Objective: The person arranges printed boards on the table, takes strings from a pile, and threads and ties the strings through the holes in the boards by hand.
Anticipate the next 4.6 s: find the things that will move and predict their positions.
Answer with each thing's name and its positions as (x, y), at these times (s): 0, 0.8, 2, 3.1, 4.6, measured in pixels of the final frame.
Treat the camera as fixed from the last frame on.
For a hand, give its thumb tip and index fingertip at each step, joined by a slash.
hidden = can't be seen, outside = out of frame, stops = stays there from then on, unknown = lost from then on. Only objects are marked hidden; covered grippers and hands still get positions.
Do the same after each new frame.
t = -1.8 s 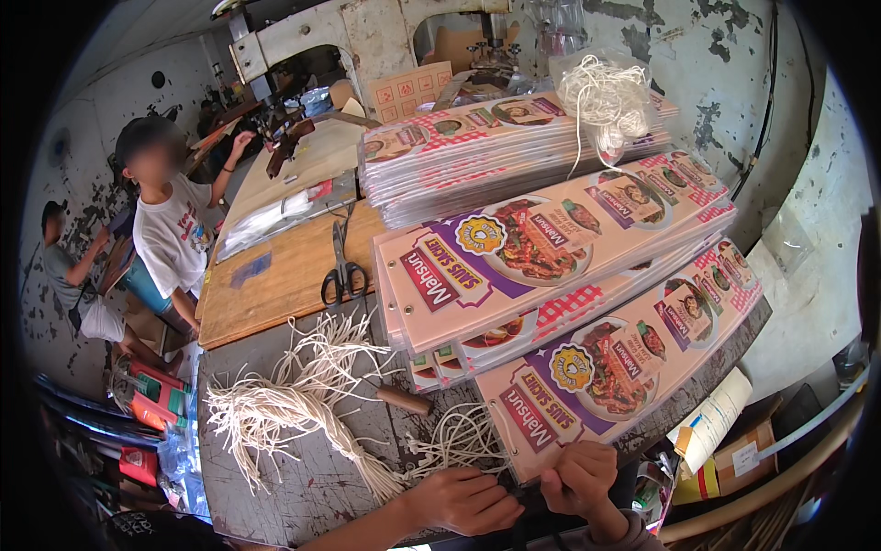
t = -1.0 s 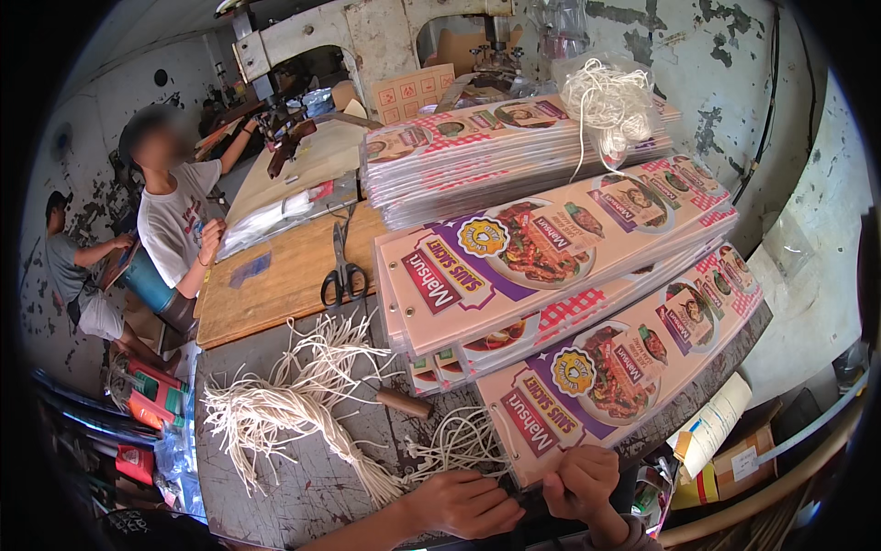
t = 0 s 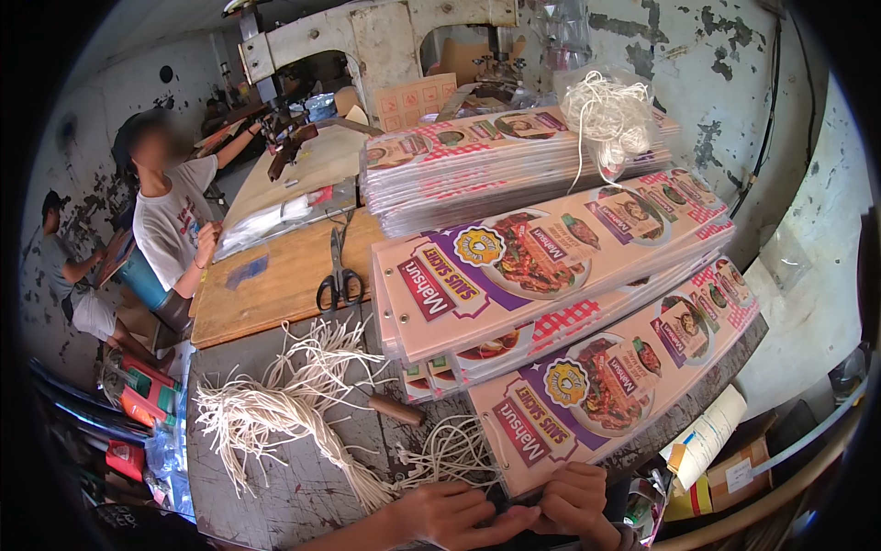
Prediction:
left hand: (501, 508)/(529, 513) (501, 523)/(506, 523) (495, 504)/(548, 532) (494, 512)/outside (487, 492)/(526, 495)
right hand: (520, 501)/(556, 508) (502, 512)/(553, 515) (539, 514)/(569, 521) (533, 511)/(531, 534) (543, 498)/(544, 483)

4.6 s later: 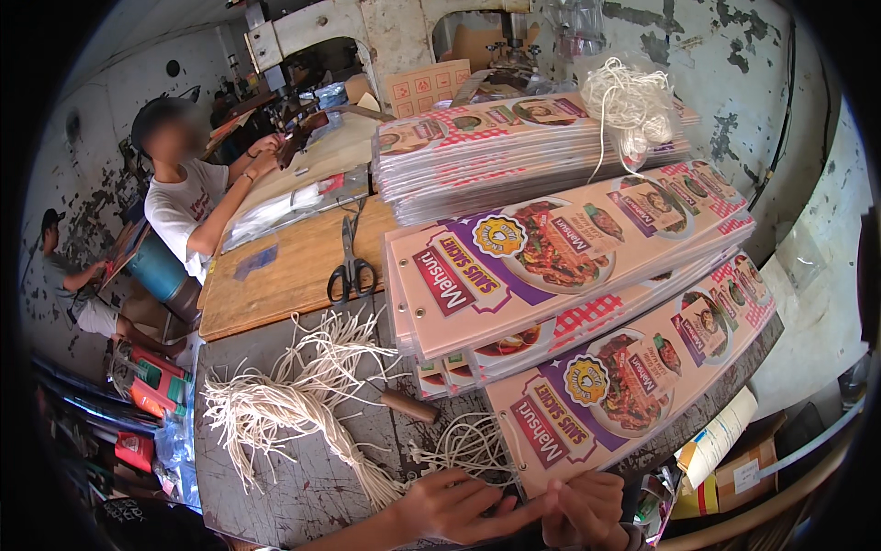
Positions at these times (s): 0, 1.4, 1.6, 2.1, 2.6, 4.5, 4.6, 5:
left hand: (500, 492)/(540, 496) (530, 522)/(532, 474) (530, 522)/(529, 483) (530, 511)/(536, 473) (528, 511)/(524, 469) (525, 499)/(522, 465) stops
right hand: (557, 499)/(560, 486) (543, 467)/(566, 457) (538, 482)/(570, 457) (518, 486)/(560, 463) (535, 471)/(558, 458) unknown

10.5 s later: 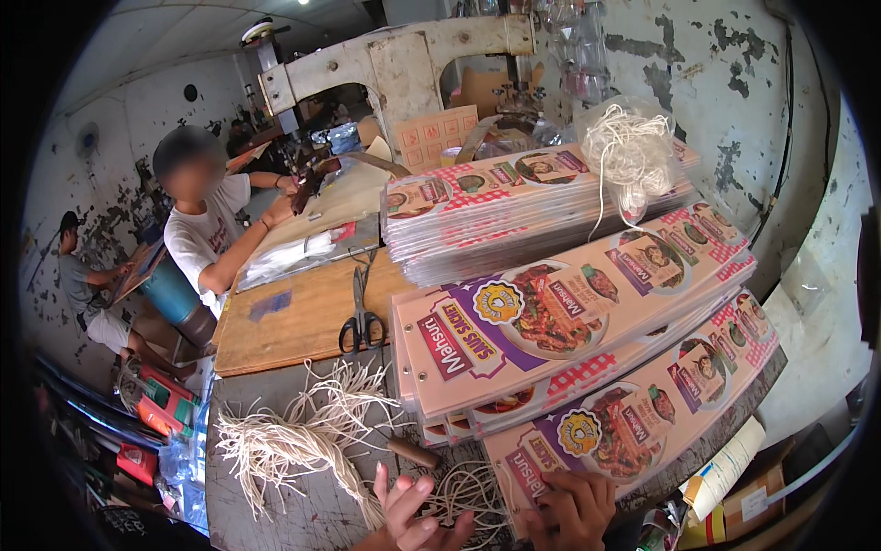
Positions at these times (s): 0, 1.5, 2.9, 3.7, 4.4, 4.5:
left hand: (465, 516)/(435, 518) outside/(519, 537) (505, 543)/(516, 531) (500, 534)/(520, 518) (490, 535)/(513, 521) (489, 535)/(513, 521)

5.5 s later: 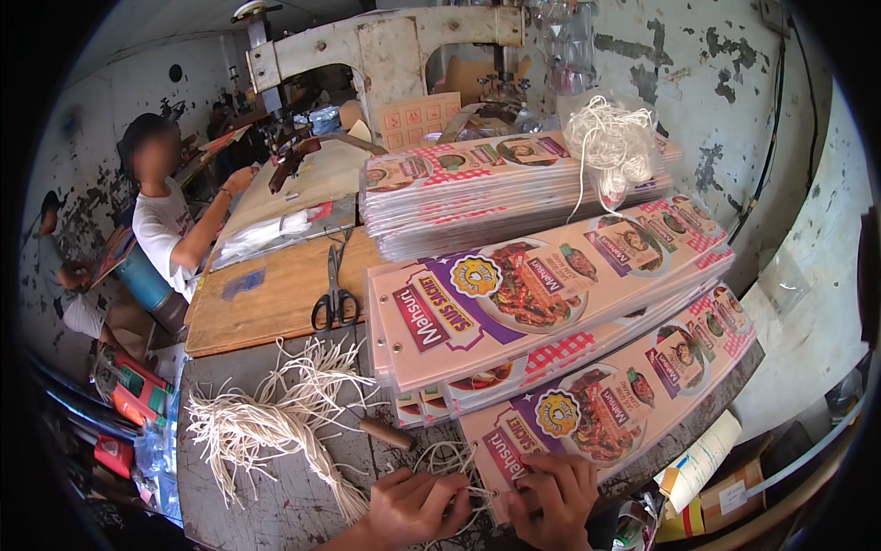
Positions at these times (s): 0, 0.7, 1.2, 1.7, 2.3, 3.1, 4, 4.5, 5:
left hand: (454, 487)/(457, 482) (457, 485)/(460, 476) (460, 490)/(465, 472) (465, 497)/(473, 489) (460, 495)/(463, 490) (459, 501)/(476, 484) (439, 488)/(455, 474) (498, 530)/(521, 498) (458, 478)/(464, 440)
right hand: (513, 491)/(526, 479) (512, 492)/(529, 479) (514, 490)/(529, 479) (514, 492)/(528, 479) (513, 493)/(528, 481) (512, 496)/(529, 485) (514, 494)/(528, 473) (541, 353)/(544, 288) (552, 341)/(553, 300)

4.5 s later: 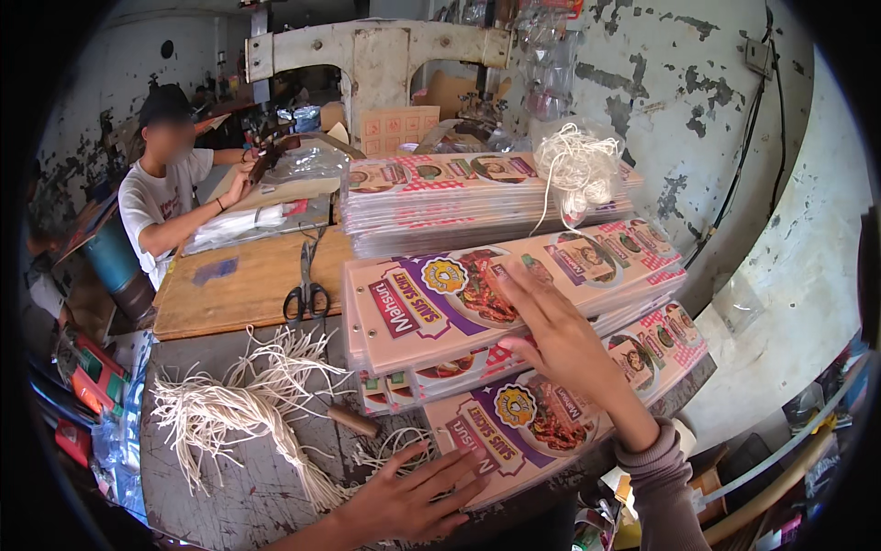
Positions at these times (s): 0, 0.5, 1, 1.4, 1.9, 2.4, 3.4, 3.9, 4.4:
pink printed Mahsuri board: (515, 277) (515, 283) (517, 283) (515, 280) (511, 279) (521, 282) (514, 316) stops
left hand: (465, 517)/(485, 484) (425, 464)/(431, 426) (389, 439)/(387, 399) (397, 437)/(396, 392) (395, 442)/(399, 398) (393, 437)/(397, 400) (390, 443)/(392, 418) stops
right hand: (503, 348)/(509, 289) (514, 338)/(516, 301) (522, 346)/(518, 305) (522, 348)/(517, 302) (518, 337)/(519, 300) (526, 334)/(534, 303) (526, 354)/(503, 324) stops

